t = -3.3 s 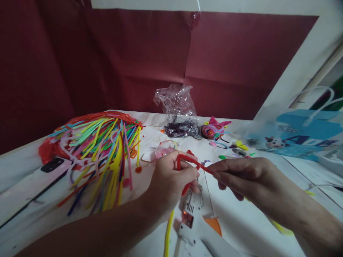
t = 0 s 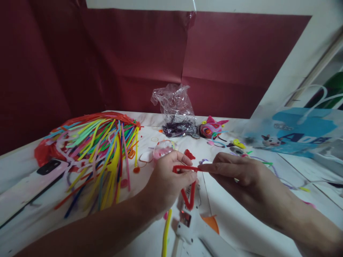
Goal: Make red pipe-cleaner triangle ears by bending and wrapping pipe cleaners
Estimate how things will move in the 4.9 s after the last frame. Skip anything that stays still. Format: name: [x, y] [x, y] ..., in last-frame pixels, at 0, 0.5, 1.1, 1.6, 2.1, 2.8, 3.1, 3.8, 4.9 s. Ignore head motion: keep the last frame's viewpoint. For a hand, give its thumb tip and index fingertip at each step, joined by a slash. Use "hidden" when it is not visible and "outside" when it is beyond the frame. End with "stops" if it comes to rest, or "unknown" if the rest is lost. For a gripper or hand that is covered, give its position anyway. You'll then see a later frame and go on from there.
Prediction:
long red pipe cleaner with triangle bend: [192, 168] [191, 169] [191, 168] [191, 169] [192, 169] [192, 169] [192, 169] [192, 168] [186, 152]
left hand: [197, 173]/[190, 168] [195, 173]/[189, 166] [195, 174]/[190, 167] [194, 173]/[189, 168] [194, 173]/[190, 167] [195, 173]/[191, 169] [195, 173]/[191, 170] [194, 173]/[191, 170] [185, 156]/[183, 153]
right hand: [214, 171]/[194, 174] [214, 172]/[197, 178] [213, 172]/[195, 177] [213, 173]/[197, 179] [213, 172]/[195, 176] [212, 172]/[201, 175] [212, 171]/[200, 177] [212, 172]/[197, 168] [214, 184]/[213, 188]

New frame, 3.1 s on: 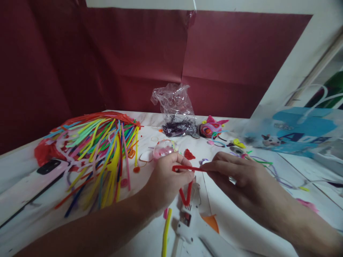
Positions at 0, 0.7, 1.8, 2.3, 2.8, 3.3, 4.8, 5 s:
long red pipe cleaner with triangle bend: [192, 168] [192, 168] [186, 152] [182, 157] [182, 162] stops
left hand: [194, 172]/[191, 169] [194, 173]/[191, 169] [184, 155]/[182, 153] [179, 160]/[175, 157] [179, 164]/[176, 162] stops
right hand: [211, 171]/[200, 176] [211, 172]/[197, 167] [214, 184]/[212, 187] [212, 183]/[196, 172] [207, 187]/[202, 200] [209, 192]/[211, 202] [203, 191]/[207, 199] [203, 188]/[205, 200]

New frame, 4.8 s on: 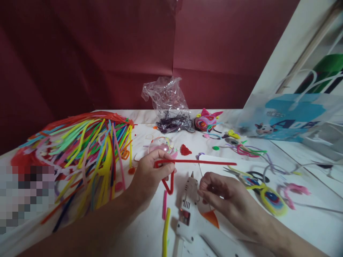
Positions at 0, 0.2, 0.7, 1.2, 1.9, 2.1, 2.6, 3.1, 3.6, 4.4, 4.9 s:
long red pipe cleaner with triangle bend: [176, 161] [177, 161] [177, 162] [177, 163] [178, 163] [184, 171] [192, 179] [194, 182] [192, 182] stops
left hand: [174, 164]/[171, 163] [173, 165]/[171, 162] [174, 165]/[172, 162] [175, 166]/[172, 164] [177, 167]/[174, 165] [182, 174]/[180, 173] [190, 184]/[190, 182] [186, 185]/[192, 185] [184, 185]/[188, 191] [180, 184]/[185, 189] [178, 185]/[184, 192]
right hand: [201, 190]/[205, 197] [200, 186]/[203, 199] [199, 184]/[212, 202] [198, 185]/[208, 201] [199, 181]/[216, 203] [192, 192]/[198, 209] [185, 200]/[196, 221] [188, 197]/[194, 215] [188, 194]/[193, 215] [188, 196]/[198, 216] [188, 197]/[197, 218]

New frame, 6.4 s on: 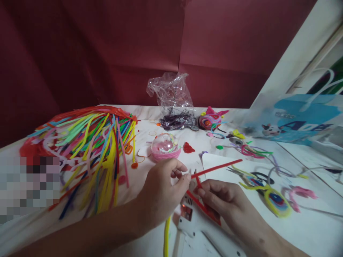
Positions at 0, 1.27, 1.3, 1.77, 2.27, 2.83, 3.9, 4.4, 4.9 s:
long red pipe cleaner with triangle bend: [197, 177] [227, 176] stops
left hand: [184, 174]/[186, 174] [185, 184]/[188, 192] [185, 184]/[188, 193] [200, 205]/[203, 214] [239, 250]/[233, 254] outside/[210, 252] unknown
right hand: [195, 187]/[207, 208] [240, 185]/[244, 196] [242, 185]/[245, 194] [252, 220]/[244, 233] [236, 249]/outside [228, 249]/outside outside [228, 256]/outside [229, 235]/[233, 251]

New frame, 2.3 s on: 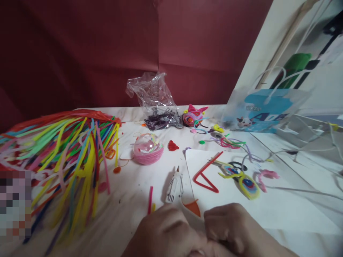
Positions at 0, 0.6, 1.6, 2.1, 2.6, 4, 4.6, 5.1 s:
small red zigzag-folded pipe cleaner: [173, 146] [173, 146] [173, 146] [173, 146] [173, 146] [173, 137] [169, 180] [167, 185]
left hand: [202, 241]/[201, 245] [207, 252]/[179, 249] unknown
right hand: [196, 241]/outside [188, 243]/[198, 254] [196, 252]/outside [193, 249]/outside [191, 228]/[201, 242] [173, 137]/[174, 139] [172, 184]/[176, 184] [184, 188]/[174, 192]

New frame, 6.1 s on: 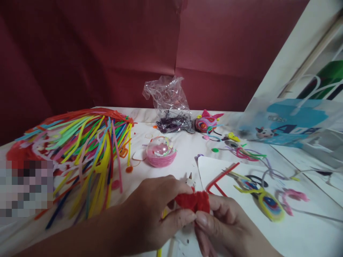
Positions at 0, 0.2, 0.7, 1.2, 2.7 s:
small red zigzag-folded pipe cleaner: [194, 202] [190, 196] [192, 192] [188, 196] [190, 185]
left hand: [191, 209]/[194, 199] [183, 205]/[192, 197] [179, 180]/[183, 186] [184, 189]/[186, 183] [176, 175]/[178, 168]
right hand: [194, 211]/[194, 231] [194, 204]/[195, 228] [199, 193]/[203, 219] [191, 201]/[195, 224] [194, 179]/[202, 200]

